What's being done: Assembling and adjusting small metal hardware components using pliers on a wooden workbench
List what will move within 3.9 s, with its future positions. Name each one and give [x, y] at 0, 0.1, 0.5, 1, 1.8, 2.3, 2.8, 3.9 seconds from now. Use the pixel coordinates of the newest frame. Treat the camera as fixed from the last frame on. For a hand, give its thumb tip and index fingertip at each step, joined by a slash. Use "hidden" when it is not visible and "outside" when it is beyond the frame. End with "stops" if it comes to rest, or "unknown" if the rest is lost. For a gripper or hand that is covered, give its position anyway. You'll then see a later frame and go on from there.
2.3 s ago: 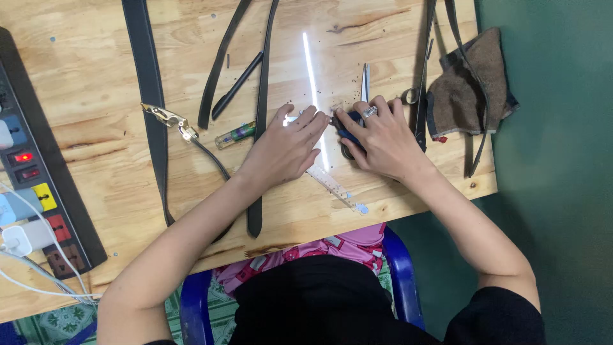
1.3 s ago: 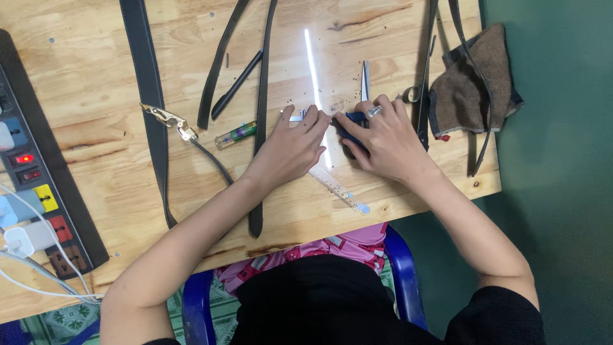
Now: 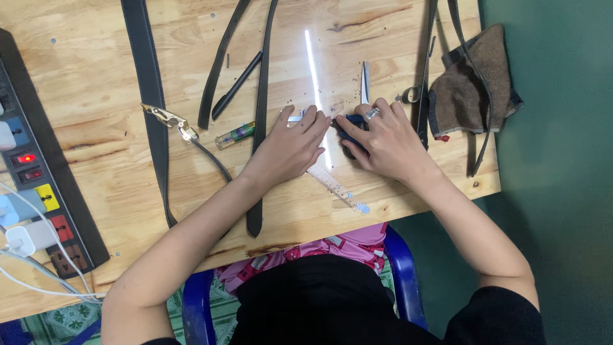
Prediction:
blue-handled pliers: [350, 128] [350, 129] [350, 129] [349, 129] [344, 109] [346, 104] [355, 102] [359, 102]
green lighter: [236, 135] [236, 135] [236, 135] [236, 135] [236, 135] [236, 135] [236, 135] [315, 161]
left hand: [324, 147]/[322, 124] [324, 148]/[323, 123] [324, 147]/[330, 120] [311, 132]/[325, 99] [275, 132]/[290, 84] [287, 130]/[293, 75] [292, 137]/[297, 95] [316, 162]/[312, 155]
right hand: [342, 140]/[340, 122] [342, 140]/[340, 122] [342, 139]/[340, 121] [342, 141]/[338, 121] [338, 123]/[333, 105] [338, 119]/[335, 98] [347, 114]/[345, 94] [349, 116]/[346, 96]

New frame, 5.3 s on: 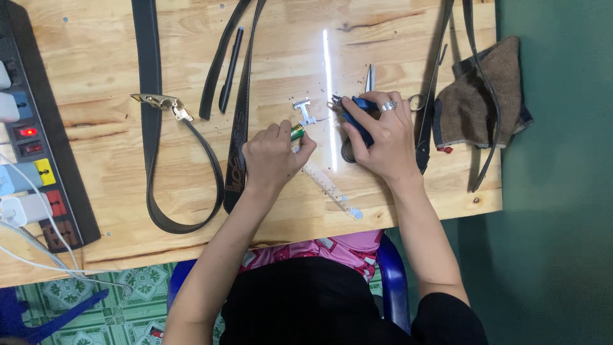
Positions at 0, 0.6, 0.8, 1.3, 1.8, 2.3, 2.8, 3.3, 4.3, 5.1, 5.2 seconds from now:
blue-handled pliers: [354, 108] [355, 107] [355, 107] [355, 108] [355, 107] [354, 108] [355, 108] [366, 111] [329, 124] [315, 124] [316, 125]
green lighter: [295, 132] [295, 133] [294, 133] [295, 134] [295, 132] [294, 134] [295, 134] [273, 137] [242, 93] [245, 100] [246, 101]
left hand: [300, 136]/[286, 137] [302, 138]/[284, 138] [301, 139]/[285, 137] [302, 138]/[284, 138] [307, 135]/[285, 138] [300, 138]/[285, 139] [304, 139]/[285, 140] [291, 148]/[266, 140] [241, 100]/[243, 99] [243, 110]/[245, 108] [242, 110]/[244, 107]
right hand: [343, 121]/[342, 101] [346, 120]/[345, 100] [347, 120]/[345, 100] [347, 119]/[344, 99] [348, 119]/[345, 100] [347, 119]/[343, 100] [348, 119]/[346, 99] [360, 123]/[384, 98] [327, 138]/[342, 134] [317, 135]/[335, 136] [318, 137]/[336, 135]

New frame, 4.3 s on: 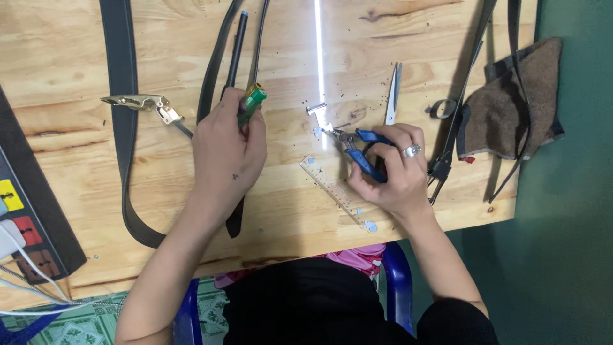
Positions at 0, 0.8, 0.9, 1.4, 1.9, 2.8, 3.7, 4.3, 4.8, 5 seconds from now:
blue-handled pliers: [356, 146] [342, 145] [343, 146] [341, 145] [343, 145] [344, 147] [359, 152] [372, 82] [375, 78] [375, 78]
green lighter: [251, 103] [253, 108] [253, 109] [253, 109] [254, 109] [273, 115] [302, 127] [304, 137] stops
left hand: [251, 114]/[253, 111] [252, 122]/[253, 118] [251, 122]/[252, 117] [251, 122]/[254, 117] [251, 124]/[254, 119] [276, 129]/[273, 118] [303, 129]/[295, 126] [310, 144]/[293, 130] [305, 144]/[304, 126] [304, 145]/[305, 125]
right hand: [352, 159]/[369, 155] [340, 156]/[362, 158] [342, 157]/[363, 157] [339, 158]/[361, 158] [341, 158]/[363, 158] [343, 161]/[362, 156] [358, 168]/[373, 160] [364, 104]/[377, 97] [344, 138]/[330, 130] [340, 142]/[327, 136]

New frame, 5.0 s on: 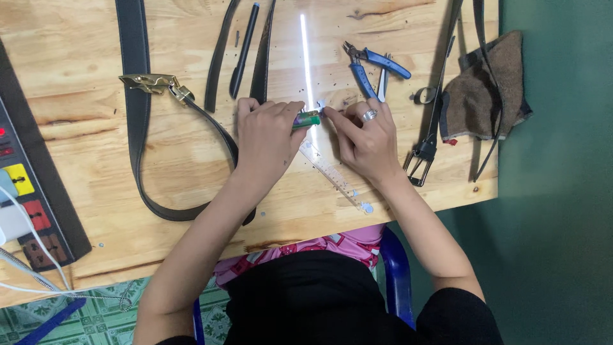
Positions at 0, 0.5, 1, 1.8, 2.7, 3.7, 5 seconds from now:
left hand: [303, 126]/[304, 107] [302, 125]/[303, 108] [300, 125]/[303, 108] [305, 127]/[303, 108] [308, 129]/[303, 114] [314, 131]/[309, 119] [317, 134]/[309, 119]
right hand: [336, 117]/[325, 113] [335, 118]/[324, 114] [358, 109]/[361, 106] [338, 123]/[325, 112] [332, 112]/[349, 116] [331, 114]/[341, 113] [331, 115]/[332, 117]

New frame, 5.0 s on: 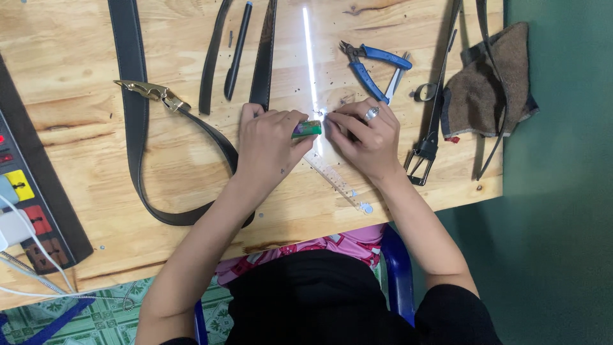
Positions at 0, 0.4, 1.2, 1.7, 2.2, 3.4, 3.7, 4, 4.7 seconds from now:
green lighter: [306, 128] [306, 129] [307, 129] [306, 129] [307, 130] [301, 126] [283, 117] [269, 119] [276, 117]
small silver buckle clasp: [321, 115] [321, 115] [319, 115] [320, 115] [320, 115] [325, 113] [330, 116] [321, 129] [332, 115]
left hand: [314, 135]/[306, 120] [311, 135]/[307, 120] [311, 135]/[306, 121] [314, 136]/[306, 121] [312, 137]/[306, 121] [317, 129]/[307, 116] [314, 127]/[313, 116] [307, 136]/[307, 119] [319, 134]/[311, 104]
right hand: [327, 116]/[328, 118] [328, 115]/[330, 118] [327, 117]/[325, 118] [329, 115]/[328, 118] [331, 113]/[328, 116] [349, 111]/[342, 96] [337, 127]/[354, 79] [327, 139]/[342, 88] [331, 121]/[333, 109]

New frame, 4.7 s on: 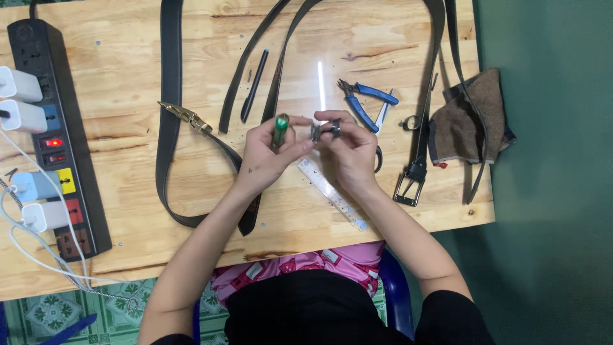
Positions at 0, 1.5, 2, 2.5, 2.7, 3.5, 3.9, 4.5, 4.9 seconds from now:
green lighter: [280, 130] hidden hidden hidden hidden hidden hidden [291, 146] [291, 146]
small silver buckle clasp: [325, 130] [314, 146] [313, 146] [313, 145] [313, 145] [313, 147] [313, 143] [316, 141] [318, 139]
left hand: [314, 146]/[309, 122] [310, 145]/[311, 146] [310, 146]/[310, 150] [312, 147]/[310, 149] [312, 146]/[312, 144] [309, 148]/[309, 149] [306, 145]/[303, 146] stops
right hand: [323, 134]/[326, 125] [314, 149]/[319, 140] [314, 149]/[318, 142] [314, 149]/[318, 142] [312, 148]/[317, 141] [311, 151]/[315, 144] [311, 147]/[317, 142] [310, 144]/[317, 138] [314, 141]/[318, 134]

